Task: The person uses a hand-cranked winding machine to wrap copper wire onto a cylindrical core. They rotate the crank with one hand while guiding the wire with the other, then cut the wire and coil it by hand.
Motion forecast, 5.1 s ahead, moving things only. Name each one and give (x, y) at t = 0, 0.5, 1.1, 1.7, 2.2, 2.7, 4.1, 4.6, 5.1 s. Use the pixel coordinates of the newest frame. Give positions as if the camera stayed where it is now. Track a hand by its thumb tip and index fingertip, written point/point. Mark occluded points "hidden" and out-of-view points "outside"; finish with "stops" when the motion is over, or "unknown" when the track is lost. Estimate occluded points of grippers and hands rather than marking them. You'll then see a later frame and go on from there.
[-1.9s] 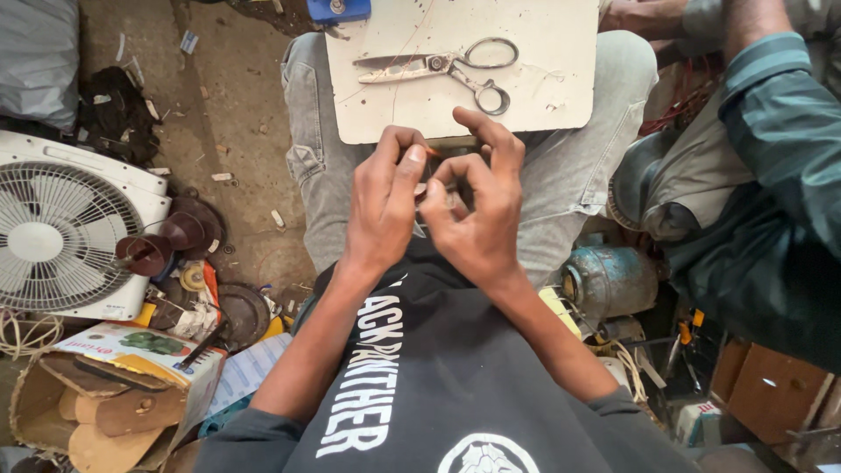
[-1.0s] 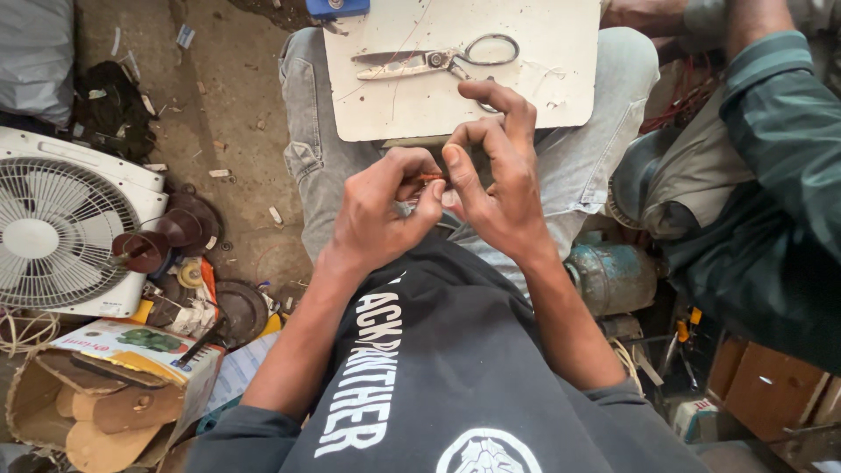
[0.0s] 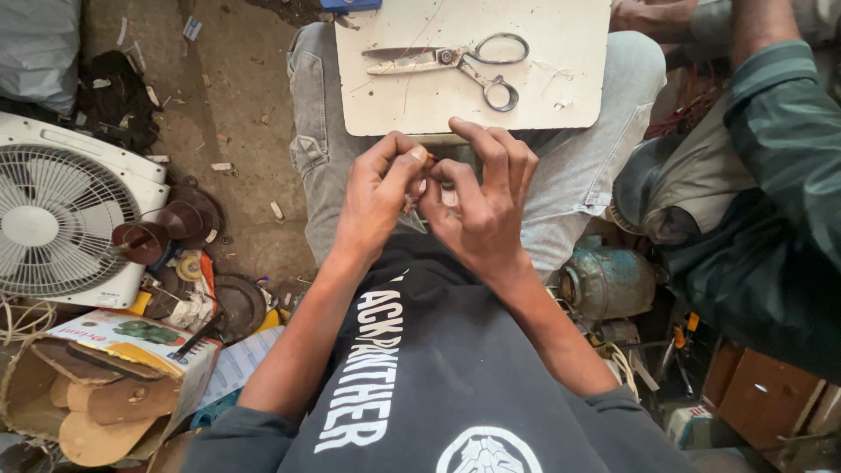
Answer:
copper wire coil: (427, 181) (438, 196) (428, 177) (433, 195) (430, 203) (437, 192) (465, 188) (469, 186) (475, 183)
left hand: (418, 151)/(421, 168) (440, 200)/(441, 180) (430, 170)/(425, 161) (424, 190)/(426, 176) (417, 180)/(422, 158) (436, 165)/(428, 159) (459, 178)/(455, 165) (456, 167)/(460, 157) (464, 166)/(463, 149)
right hand: (433, 177)/(442, 170) (458, 182)/(455, 185) (455, 186)/(461, 157) (447, 176)/(448, 161) (444, 176)/(444, 158) (454, 171)/(462, 159) (477, 176)/(491, 169) (483, 173)/(496, 166) (485, 169)/(495, 160)

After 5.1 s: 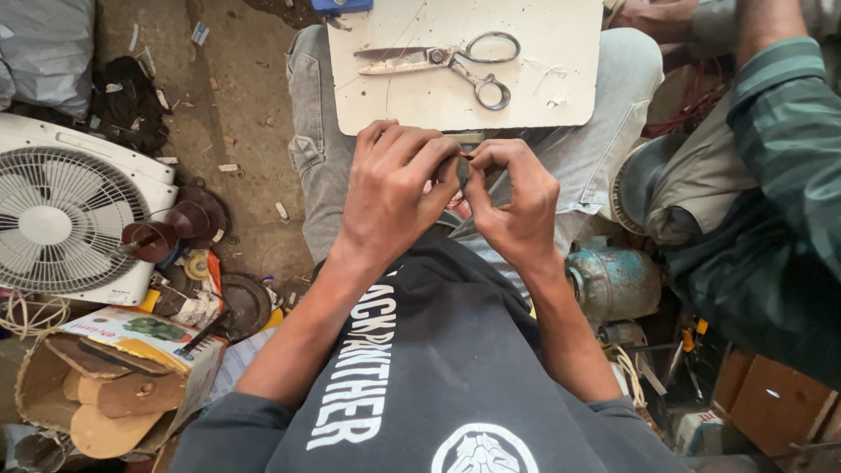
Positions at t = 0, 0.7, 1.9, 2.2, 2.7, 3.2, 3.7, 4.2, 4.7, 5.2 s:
copper wire coil: (463, 181) (455, 179) (457, 169) (445, 165) (442, 176) (446, 183) (447, 179) (451, 168) (455, 158) (460, 168)
left hand: (451, 164)/(449, 148) (454, 144)/(453, 148) (444, 153)/(459, 160) (428, 152)/(445, 150) (418, 157)/(430, 162) (429, 149)/(441, 173) (434, 152)/(439, 169) (426, 143)/(438, 157) (420, 143)/(439, 144) (444, 152)/(442, 133)
right hand: (474, 167)/(482, 158) (469, 164)/(478, 156) (475, 155)/(483, 147) (459, 165)/(471, 140) (460, 173)/(458, 151) (459, 171)/(448, 145) (480, 152)/(478, 140) (487, 135)/(500, 98) (483, 162)/(483, 141) (492, 162)/(491, 144)

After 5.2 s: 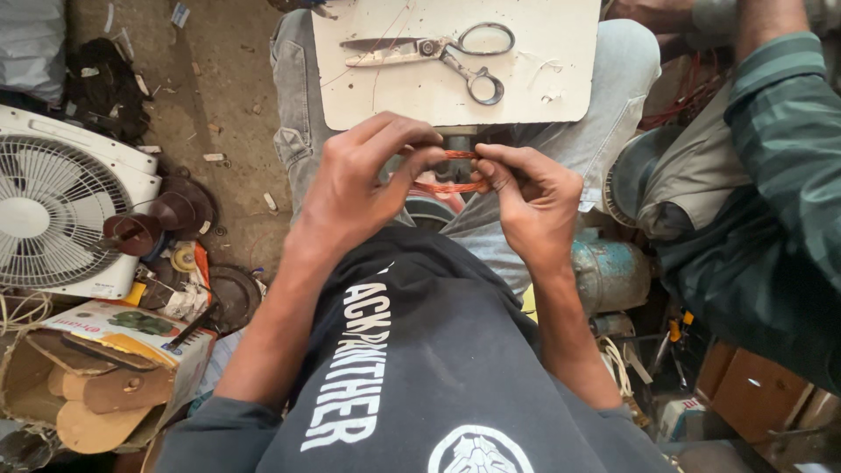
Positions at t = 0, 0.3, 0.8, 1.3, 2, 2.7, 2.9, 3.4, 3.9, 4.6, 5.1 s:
copper wire coil: (449, 171) (451, 171) (453, 172) (458, 177) (452, 178) (461, 179) (460, 179) (460, 180) (442, 180) (451, 190) (453, 189)
left hand: (433, 156)/(431, 136) (420, 160)/(421, 147) (421, 137)/(428, 106) (451, 177)/(454, 171) (460, 152)/(457, 182) (454, 180)/(451, 157) (458, 179)/(452, 166) (452, 179)/(441, 173) (433, 171)/(417, 146) (445, 191)/(442, 173) (454, 185)/(441, 172)
right hand: (483, 163)/(482, 145) (482, 163)/(481, 146) (491, 165)/(487, 150) (492, 164)/(484, 151) (496, 170)/(476, 155) (495, 168)/(479, 153) (496, 168)/(478, 152) (492, 168)/(471, 150) (488, 168)/(469, 154) stops

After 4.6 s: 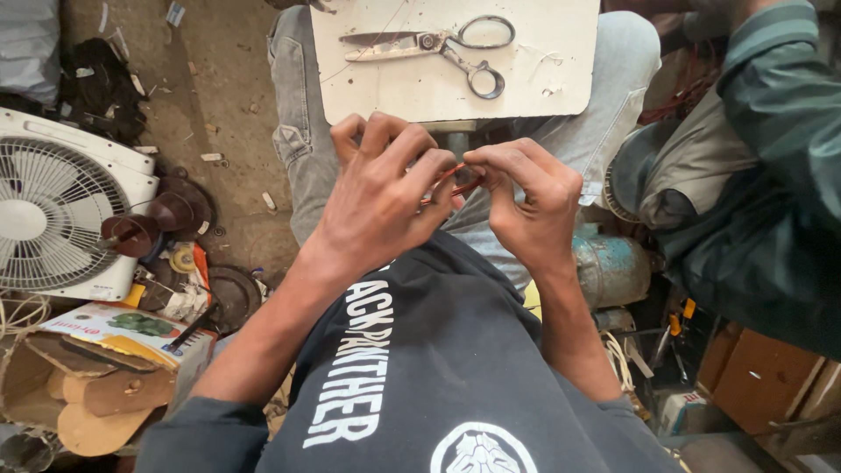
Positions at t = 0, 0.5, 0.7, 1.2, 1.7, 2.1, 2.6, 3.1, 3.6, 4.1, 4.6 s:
copper wire coil: (456, 183) (458, 182) (446, 183) (442, 185) (439, 184) (442, 183) (443, 185) (447, 178) (457, 176) (454, 167) (476, 157)
left hand: (450, 184)/(447, 166) (459, 178)/(446, 165) (448, 170)/(442, 169) (442, 167)/(440, 152) (444, 183)/(440, 171) (456, 185)/(443, 169) (442, 162)/(446, 167) (448, 174)/(441, 163) (449, 171)/(443, 164) (447, 150)/(456, 156) (465, 143)/(477, 150)
right hand: (497, 167)/(475, 150) (492, 165)/(473, 150) (491, 161)/(471, 149) (492, 168)/(472, 153) (489, 167)/(469, 152) (494, 163)/(471, 145) (495, 169)/(469, 152) (493, 165)/(470, 147) (491, 158)/(470, 141) (505, 156)/(482, 136) (541, 142)/(512, 125)

